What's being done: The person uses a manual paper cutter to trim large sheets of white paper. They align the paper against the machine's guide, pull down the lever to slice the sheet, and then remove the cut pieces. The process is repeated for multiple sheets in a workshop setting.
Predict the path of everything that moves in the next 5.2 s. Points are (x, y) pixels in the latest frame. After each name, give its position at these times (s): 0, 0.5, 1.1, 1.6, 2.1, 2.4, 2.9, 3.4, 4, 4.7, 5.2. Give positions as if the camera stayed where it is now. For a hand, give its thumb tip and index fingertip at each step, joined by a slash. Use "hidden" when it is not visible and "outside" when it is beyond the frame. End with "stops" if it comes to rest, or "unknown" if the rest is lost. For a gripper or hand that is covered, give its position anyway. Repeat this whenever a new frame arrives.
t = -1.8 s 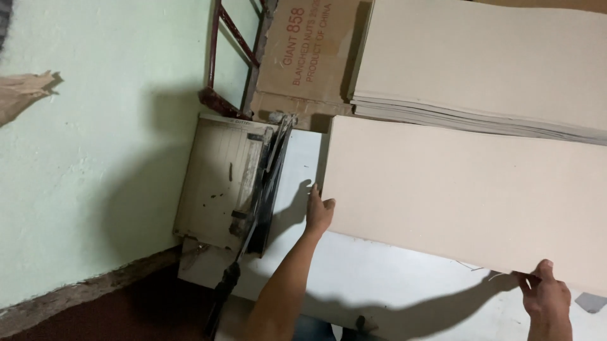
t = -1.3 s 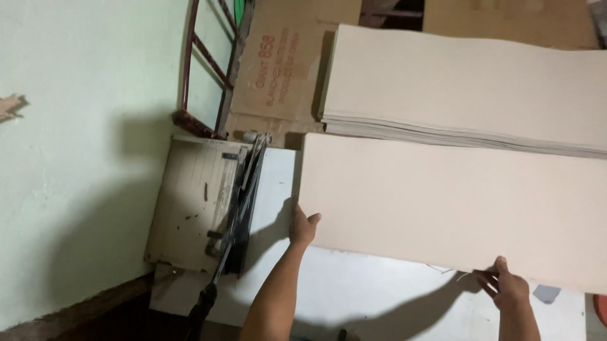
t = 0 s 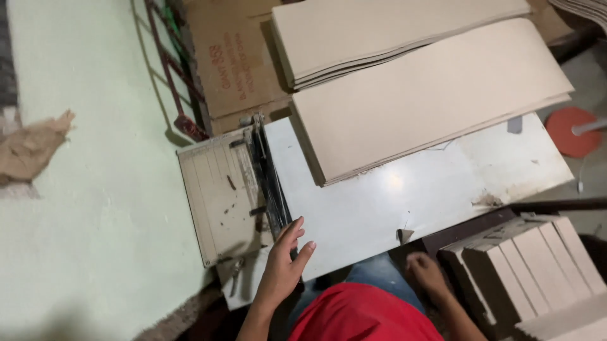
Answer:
single long beige paper sheet: (432, 100) (432, 100) (444, 68) (442, 60) (452, 66) (452, 65) (444, 82) (426, 135) (400, 152) (373, 138) (359, 135)
left hand: (312, 242)/(302, 217) (333, 188)/(319, 183) (337, 168)/(323, 172) (329, 159)/(318, 156) (336, 167)/(321, 171) (335, 156)/(332, 163) (334, 168)/(334, 167) (266, 288)/(263, 284) (250, 247)/(248, 253) (258, 216)/(251, 209) (274, 203)/(265, 173)
right hand: (410, 258)/(408, 262) (371, 199)/(377, 196) (366, 171)/(368, 149) (365, 170)/(369, 146) (364, 174)/(369, 148) (366, 173)/(369, 150) (402, 138)/(402, 153) (376, 197)/(380, 211) (342, 213)/(342, 221) (325, 201)/(325, 206) (327, 201)/(325, 207)

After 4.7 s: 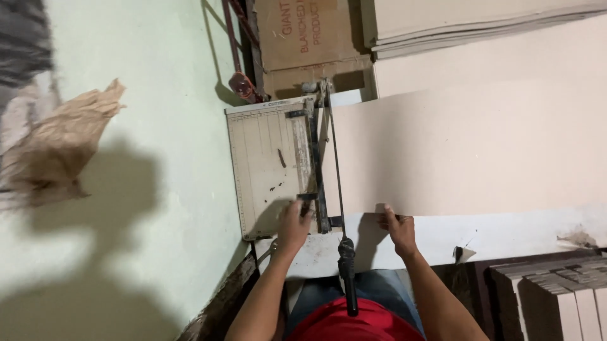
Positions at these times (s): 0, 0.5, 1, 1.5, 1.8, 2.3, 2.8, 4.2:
single long beige paper sheet: (474, 152) (461, 148) (457, 141) (471, 147) (484, 146) (496, 150) (476, 150) (476, 142)
narrow beige paper strip: hidden hidden hidden hidden (332, 170) (277, 166) (263, 163) (263, 163)
left hand: (309, 211)/(301, 198) (327, 195)/(323, 158) (320, 192)/(324, 156) (319, 190)/(324, 157) (323, 191)/(335, 164) (293, 218)/(293, 218) (334, 199)/(327, 161) (322, 219)/(322, 223)
right hand: (385, 207)/(383, 209) (388, 207)/(383, 211) (333, 267)/(352, 233) (340, 259)/(353, 233) (330, 266)/(356, 231) (422, 202)/(421, 212) (398, 205)/(397, 213) (414, 203)/(424, 213)

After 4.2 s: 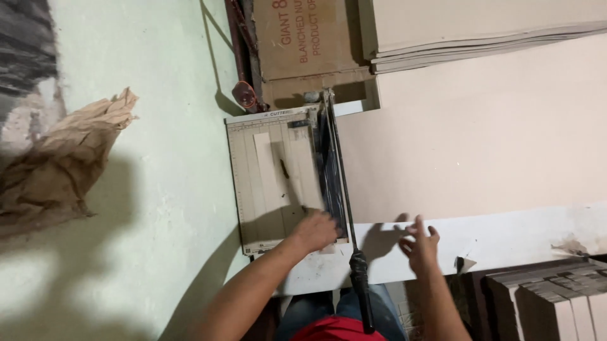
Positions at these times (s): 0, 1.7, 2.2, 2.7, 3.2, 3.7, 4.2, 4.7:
single long beige paper sheet: (479, 156) (479, 156) (491, 160) (481, 163) (473, 160) (484, 160) (492, 161) (492, 167)
narrow beige paper strip: (305, 180) (268, 176) (268, 176) hidden hidden hidden hidden hidden
narrow beige paper strip: hidden hidden (292, 176) (269, 174) (269, 174) (269, 174) (269, 174) hidden
narrow beige paper strip: hidden hidden hidden hidden hidden hidden (335, 180) (270, 175)
left hand: (325, 232)/(325, 237) (336, 217)/(338, 182) (301, 234)/(299, 236) (320, 213)/(322, 185) (333, 217)/(330, 172) (335, 214)/(330, 171) (333, 218)/(338, 184) (289, 230)/(294, 225)
right hand: (418, 216)/(426, 225) (344, 272)/(362, 246) (417, 207)/(415, 218) (392, 219)/(387, 230) (366, 265)/(376, 255) (348, 277)/(361, 247) (347, 283)/(366, 247) (422, 214)/(422, 225)

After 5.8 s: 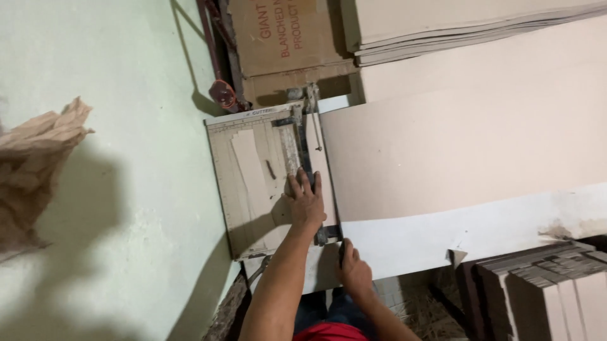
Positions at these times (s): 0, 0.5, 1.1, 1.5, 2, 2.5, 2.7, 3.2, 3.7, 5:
single long beige paper sheet: (465, 147) (470, 149) (456, 158) (454, 154) (456, 151) (463, 149) (463, 149) (448, 158) (448, 152) (450, 150)
narrow beige paper strip: hidden (318, 178) (236, 187) stops
narrow beige paper strip: hidden hidden hidden hidden hidden (320, 170) (312, 178) (249, 180) stops
left hand: (322, 217)/(316, 173) (321, 209)/(315, 213) (314, 209)/(311, 180) (325, 216)/(311, 176) (323, 215)/(316, 170) (310, 184)/(324, 182) (313, 223)/(309, 222) (313, 214)/(317, 187) (324, 215)/(314, 169) (325, 209)/(319, 173)
right hand: (336, 260)/(346, 241) (387, 229)/(382, 236) (388, 213)/(387, 222) (341, 248)/(355, 229) (338, 266)/(346, 245) (353, 256)/(355, 245) (399, 215)/(397, 218) (387, 216)/(384, 222) (336, 256)/(352, 229) (337, 268)/(349, 249)

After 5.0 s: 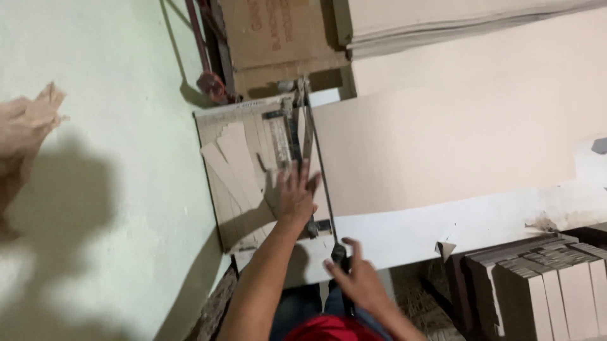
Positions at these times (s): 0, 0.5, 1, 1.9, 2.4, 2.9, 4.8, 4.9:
single long beige paper sheet: (444, 147) (438, 146) (448, 149) (433, 155) stops
narrow beige paper strip: (313, 166) (268, 177) (247, 171) (247, 168) (247, 168) (247, 168) hidden hidden
narrow beige paper strip: hidden hidden hidden hidden hidden (308, 170) (246, 171) (246, 171)
left hand: (318, 204)/(313, 168) (292, 243)/(295, 240) (262, 233)/(273, 218) (315, 211)/(307, 170) (314, 212)/(307, 168) (318, 226)/(322, 228) (311, 190)/(318, 191) (311, 226)/(309, 237)
right hand: (329, 263)/(342, 245) (324, 213)/(322, 200) (393, 209)/(396, 217) (367, 216)/(365, 228) (329, 261)/(337, 236) (372, 239)/(361, 243) (345, 256)/(338, 248) (377, 230)/(373, 234)

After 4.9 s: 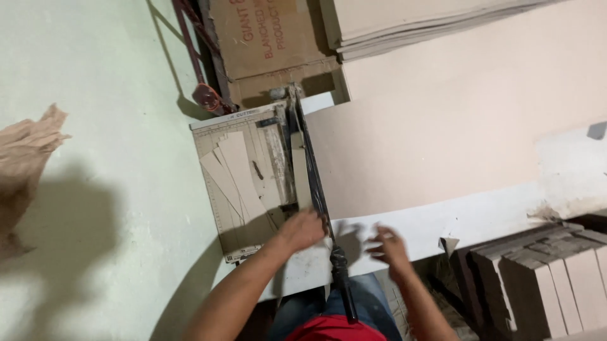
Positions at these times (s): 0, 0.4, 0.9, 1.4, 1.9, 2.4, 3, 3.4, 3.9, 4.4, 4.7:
single long beige paper sheet: (422, 150) (425, 150) (411, 148) (415, 150) (417, 149) (405, 157) (406, 146) stops
paper cutter lever with black handle: (332, 235) (332, 235) (332, 235) (332, 223) (335, 230) (335, 230) (333, 225) (333, 222) (333, 230) stops
narrow beige paper strip: (302, 177) (242, 174) (245, 172) (245, 172) (245, 172) hidden hidden hidden hidden hidden hidden
narrow beige paper strip: hidden hidden hidden hidden (298, 174) (245, 168) (245, 168) (245, 168) (245, 168) hidden hidden
narrow beige paper strip: hidden hidden hidden hidden hidden hidden hidden hidden (311, 165) (264, 176) (243, 171)
left hand: (311, 224)/(309, 235) (262, 226)/(271, 217) (313, 206)/(302, 177) (313, 208)/(304, 166) (309, 222)/(306, 229) (291, 207)/(286, 188) (316, 207)/(307, 161) (317, 206)/(307, 162) (317, 209)/(313, 167) (285, 239)/(283, 238) (266, 192)/(233, 177)
right hand: (375, 224)/(372, 227) (402, 208)/(401, 217) (362, 215)/(362, 227) (334, 264)/(340, 233) (377, 222)/(382, 224) (378, 211)/(374, 219) (326, 258)/(344, 223) (333, 257)/(340, 235) (325, 263)/(340, 237) (384, 234)/(380, 229) (435, 198)/(428, 204)

